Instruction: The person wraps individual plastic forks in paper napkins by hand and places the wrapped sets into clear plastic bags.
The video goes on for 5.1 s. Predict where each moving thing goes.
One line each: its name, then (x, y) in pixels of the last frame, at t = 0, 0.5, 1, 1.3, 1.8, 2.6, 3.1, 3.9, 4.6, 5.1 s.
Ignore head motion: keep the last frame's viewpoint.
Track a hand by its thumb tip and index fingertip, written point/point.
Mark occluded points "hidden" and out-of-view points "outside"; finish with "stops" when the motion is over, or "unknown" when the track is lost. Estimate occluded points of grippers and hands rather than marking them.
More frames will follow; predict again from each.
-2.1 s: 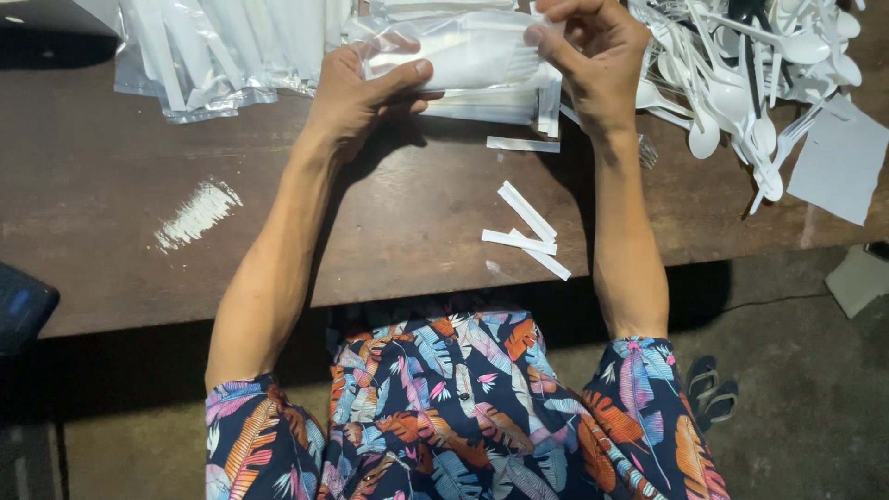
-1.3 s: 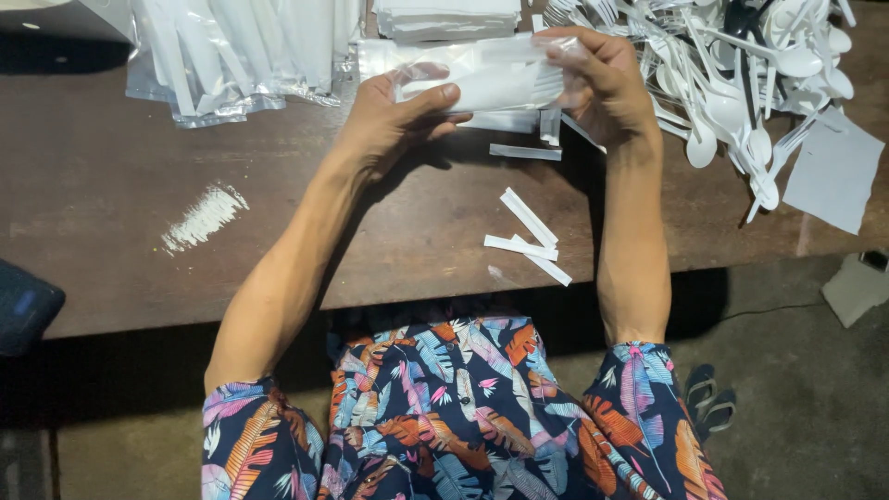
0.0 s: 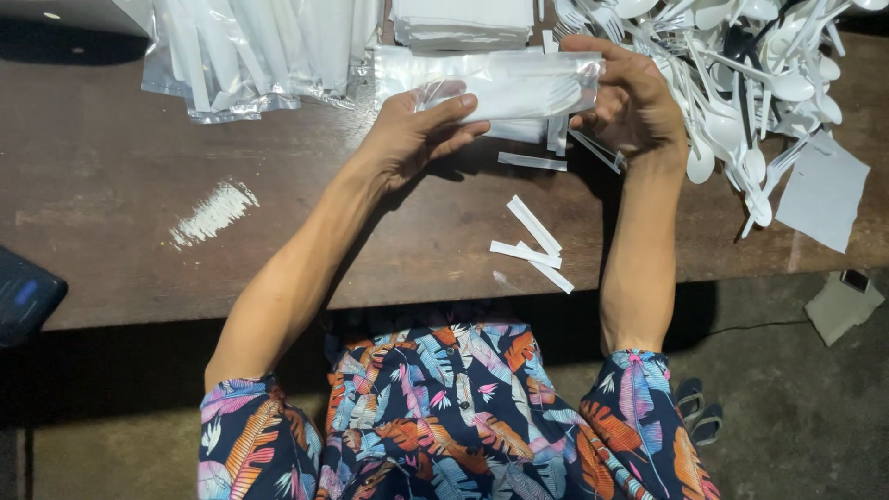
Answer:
clear plastic bag with wrapped cutlery: (507, 87) (509, 95) (508, 97) (509, 98) (502, 45) (582, 58) (546, 77) (541, 77) (529, 46) (520, 28)
left hand: (471, 102)/(465, 90) (475, 104)/(467, 91) (474, 103)/(467, 90) (476, 106)/(471, 98) (458, 79)/(450, 65) (505, 135)/(476, 63) (510, 149)/(508, 102) (509, 151)/(499, 126) (502, 134)/(487, 116) (477, 109)/(469, 105)
right hand: (587, 76)/(562, 48) (570, 79)/(562, 67) (579, 77)/(566, 71) (562, 84)/(558, 79) (617, 50)/(611, 12) (589, 59)/(596, 45) (561, 52)/(566, 47) (591, 20)/(585, 18) (563, 24)/(568, 1) outside

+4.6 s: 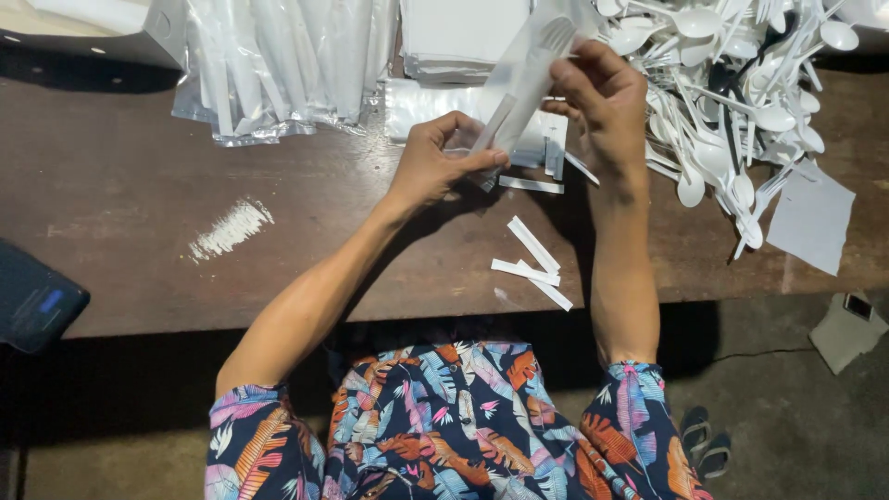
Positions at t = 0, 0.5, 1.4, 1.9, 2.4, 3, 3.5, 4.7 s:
clear plastic bag with wrapped cutlery: (528, 81) (518, 66) (223, 36) (226, 44) (238, 87) stops
left hand: (503, 159)/(489, 143) (480, 137)/(473, 133) (233, 86)/(201, 74) (222, 67)/(178, 48) (339, 57)/(296, 36) (513, 137)/(495, 105) (548, 145)/(541, 130) (472, 73)/(483, 49)
right hand: (558, 62)/(562, 43) (550, 39)/(559, 34) outside outside (486, 43)/(491, 22) (599, 106)/(611, 78) (599, 107)/(595, 88) (582, 97)/(602, 72)

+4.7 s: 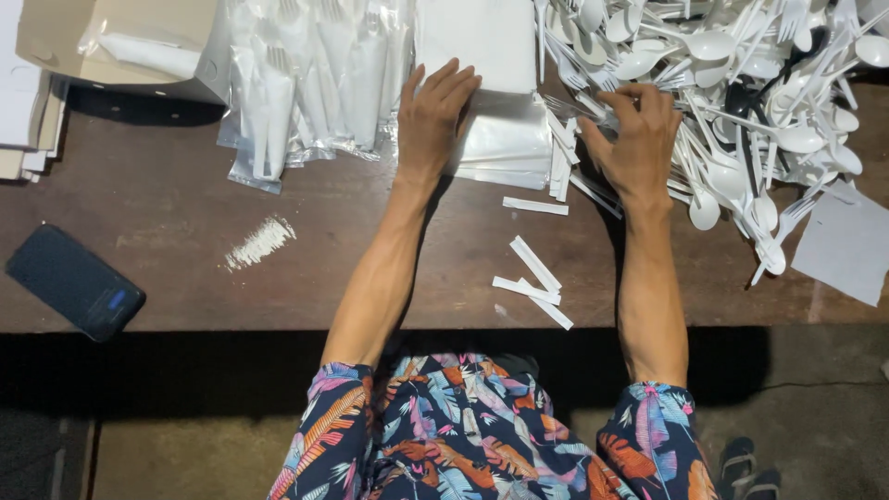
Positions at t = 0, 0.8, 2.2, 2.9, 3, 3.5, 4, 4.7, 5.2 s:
white paper napkin: (476, 42) (478, 43) (489, 67) (491, 122) (489, 142) (455, 233) (456, 232) stops
left hand: (472, 98)/(480, 77) (477, 91)/(481, 77) (498, 99)/(505, 93) (477, 156)/(492, 152) (465, 189)/(473, 182) (452, 240)/(464, 211) (446, 273)/(453, 186) (451, 282)/(449, 193) (447, 275)/(439, 192)
right hand: (582, 118)/(601, 94) (573, 117)/(583, 94) (556, 121)/(582, 80) (526, 170)/(516, 164) (514, 199)/(503, 193) (491, 258)/(485, 239) (478, 253)/(468, 202) (481, 259)/(475, 202) (491, 256)/(487, 200)

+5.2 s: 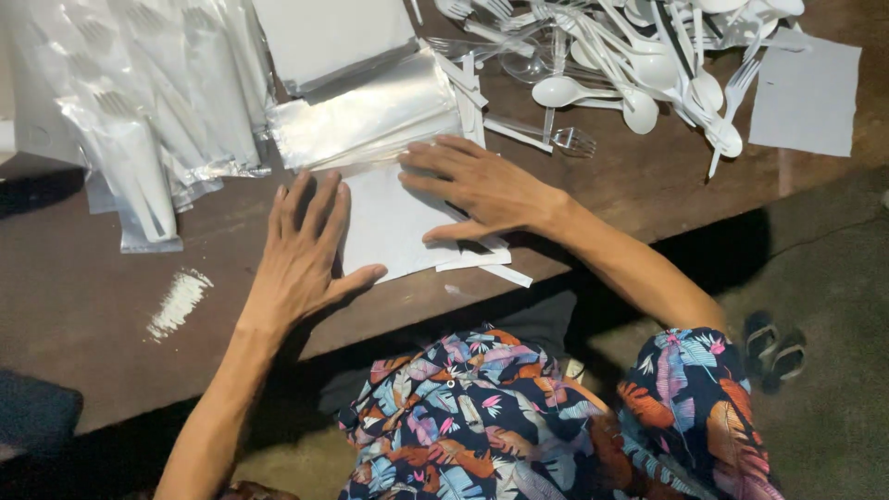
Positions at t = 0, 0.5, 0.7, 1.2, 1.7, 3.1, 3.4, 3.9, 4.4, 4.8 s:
white plastic fork: hidden hidden hidden hidden outside (430, 98) (420, 132) (388, 163) (363, 128) (360, 142)
white plastic spoon: hidden hidden hidden hidden outside (427, 82) (422, 116) (395, 161) (349, 123) (348, 139)
left hand: (385, 276)/(347, 191) (440, 87)/(433, 46) (509, 18)/outside outside outside (430, 107)/(426, 81) (405, 170)/(400, 106) (343, 102)/(345, 105) (297, 97)/(302, 106) (303, 124)/(300, 127)
right hand: (423, 242)/(400, 183) outside outside outside outside (435, 26)/outside (413, 71)/(416, 35) (367, 123)/(372, 80) (369, 141)/(382, 121) (378, 149)/(375, 139)

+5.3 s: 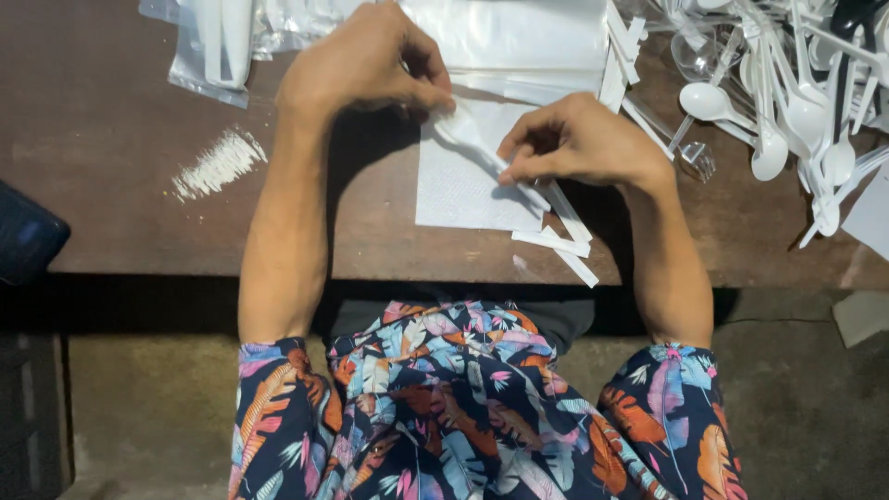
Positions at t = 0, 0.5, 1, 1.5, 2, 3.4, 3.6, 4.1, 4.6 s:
left hand: (450, 109)/(441, 102) (436, 108)/(439, 110) (442, 113)/(438, 112) (436, 116)/(435, 110) (438, 120)/(433, 112) (473, 165)/(470, 78) (471, 167)/(466, 83) (476, 154)/(491, 106) (480, 152)/(483, 114)
right hand: (506, 184)/(500, 166) (540, 128)/(548, 102) (540, 131)/(545, 125) (545, 125)/(550, 122) (527, 130)/(541, 94) (471, 213)/(471, 191) (494, 196)/(501, 175) (493, 169)/(515, 163) (495, 165)/(502, 142)

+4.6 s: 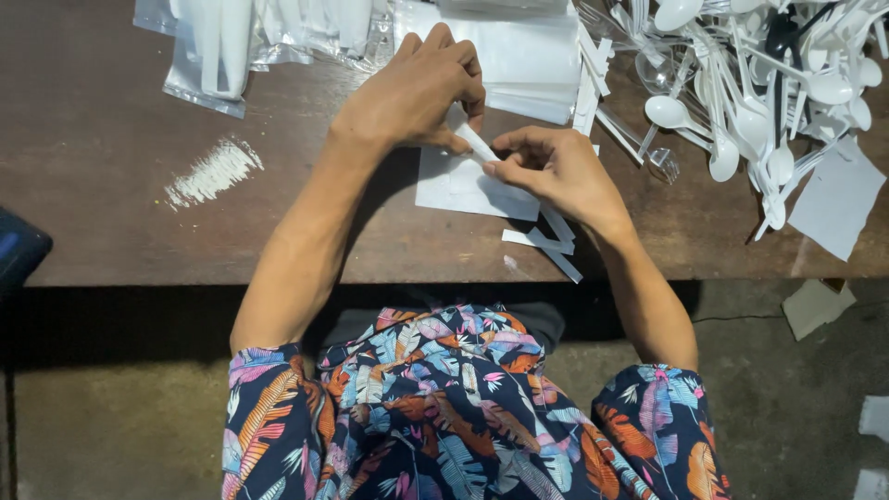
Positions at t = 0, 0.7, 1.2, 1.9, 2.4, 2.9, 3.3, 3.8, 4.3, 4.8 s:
white paper napkin: (469, 169) (476, 76) (455, 98) (483, 66) (489, 30) outside (481, 67) (492, 63) (497, 57) (490, 18)
white plastic fork: hidden (479, 23) (458, 37) (495, 8) outside outside (489, 11) (471, 35) (461, 36) (444, 12)
left hand: (467, 160)/(470, 125) (506, 56)/(482, 49) (482, 8)/outside (509, 42)/(497, 28) (496, 35)/(485, 27) outside (484, 67)/(494, 34) (501, 72)/(512, 30) (501, 31)/(481, 17) outside
right hand: (486, 171)/(489, 150) (500, 82)/(495, 76) (483, 118)/(481, 115) (506, 95)/(502, 82) (527, 70)/(524, 59) (568, 37)/(568, 25) (528, 103)/(522, 88) (519, 106)/(504, 100) (518, 101)/(504, 104) (517, 92)/(535, 62)

